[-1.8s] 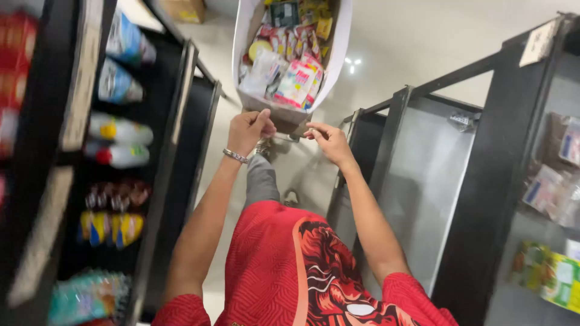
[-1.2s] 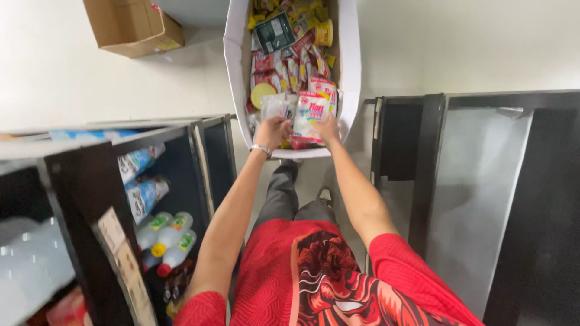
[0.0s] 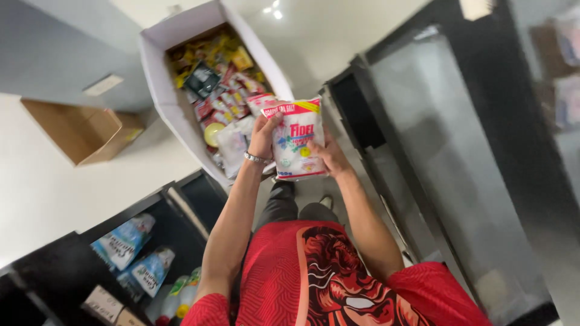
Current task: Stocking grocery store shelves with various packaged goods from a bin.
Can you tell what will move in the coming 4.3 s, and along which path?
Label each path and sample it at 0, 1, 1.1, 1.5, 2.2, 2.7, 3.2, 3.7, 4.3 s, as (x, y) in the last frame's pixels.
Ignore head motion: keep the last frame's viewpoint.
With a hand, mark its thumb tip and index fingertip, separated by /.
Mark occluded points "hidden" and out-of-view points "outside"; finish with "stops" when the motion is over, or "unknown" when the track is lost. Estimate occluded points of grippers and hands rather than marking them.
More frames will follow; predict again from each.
Fidel coarse sea salt bag: (297, 139) outside outside outside outside outside outside outside outside
left hand: (279, 114)/(285, 110) outside outside outside outside outside outside outside outside
right hand: (309, 144)/(310, 122) outside outside outside outside outside outside outside outside

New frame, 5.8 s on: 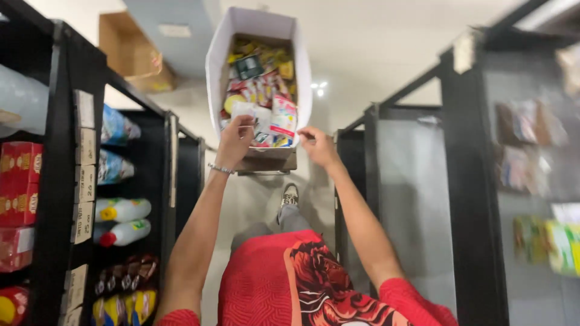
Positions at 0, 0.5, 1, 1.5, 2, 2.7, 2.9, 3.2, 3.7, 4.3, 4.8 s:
Fidel coarse sea salt bag: (284, 118) (284, 118) (285, 104) (274, 113) (352, 195) outside outside outside outside outside outside
left hand: (251, 128)/(250, 118) (248, 121)/(247, 115) (255, 121)/(255, 119) (272, 84)/(279, 92) (371, 163)/(379, 175) outside outside outside outside outside outside
right hand: (301, 137)/(299, 132) (279, 129)/(287, 120) (280, 118)/(278, 97) (269, 127)/(262, 106) (340, 222)/(351, 210) outside outside outside outside outside outside

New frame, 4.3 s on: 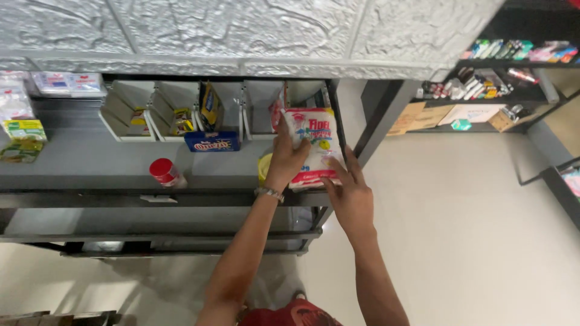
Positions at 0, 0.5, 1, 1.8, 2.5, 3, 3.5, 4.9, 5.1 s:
left hand: (307, 141)/(284, 113) (313, 135)/(303, 117) (310, 199)/(204, 135) outside outside unknown
right hand: (325, 179)/(332, 159) (330, 174)/(335, 155) (269, 172)/(259, 156) outside outside unknown

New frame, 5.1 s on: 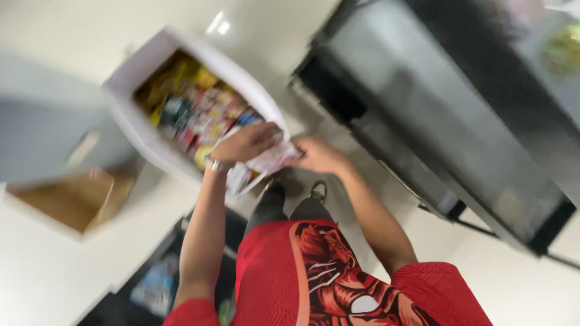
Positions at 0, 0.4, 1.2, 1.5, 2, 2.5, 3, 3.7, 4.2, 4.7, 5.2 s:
small clear sachet of white powder: (274, 156) (360, 151) outside outside outside outside outside outside outside outside outside
green and yellow Knorr packets: (553, 46) (553, 46) (553, 46) (553, 46) (553, 46) (553, 46) (553, 46) (553, 46) (553, 46) (555, 49) (538, 63)
left hand: (274, 142)/(280, 130) (331, 161)/(340, 150) (576, 178)/(578, 166) outside outside outside outside outside outside (539, 64)/(543, 34) (545, 49)/(556, 31)
right hand: (287, 162)/(285, 146) (362, 170)/(361, 158) outside outside outside outside outside outside outside outside outside

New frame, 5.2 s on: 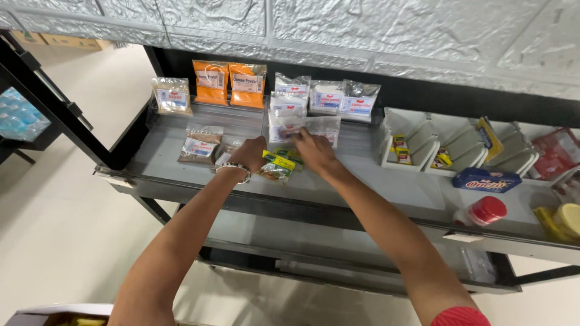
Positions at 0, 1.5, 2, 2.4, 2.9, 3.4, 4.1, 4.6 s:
green and yellow Knorr packets: (280, 165) (282, 150) (284, 152) (277, 155) stops
left hand: (266, 161)/(263, 148) (273, 148)/(272, 137) (272, 161)/(274, 150) (238, 212)/(239, 194) outside outside outside outside
right hand: (303, 147)/(296, 139) (292, 174)/(289, 158) (293, 175)/(288, 160) (255, 212)/(257, 201) outside outside outside outside

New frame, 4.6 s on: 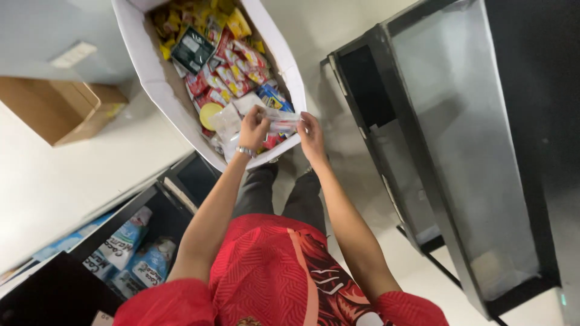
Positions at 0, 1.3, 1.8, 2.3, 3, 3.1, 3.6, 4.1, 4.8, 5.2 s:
small clear sachet of white powder: (280, 120) outside outside outside outside outside outside outside hidden hidden
left hand: (267, 119)/(265, 115) (579, 258)/outside outside outside outside outside outside outside (257, 117)/(253, 109) (262, 135)/(252, 125)
right hand: (298, 123)/(301, 113) (571, 304)/outside outside outside outside outside outside outside (313, 108)/(313, 104) (282, 133)/(274, 123)

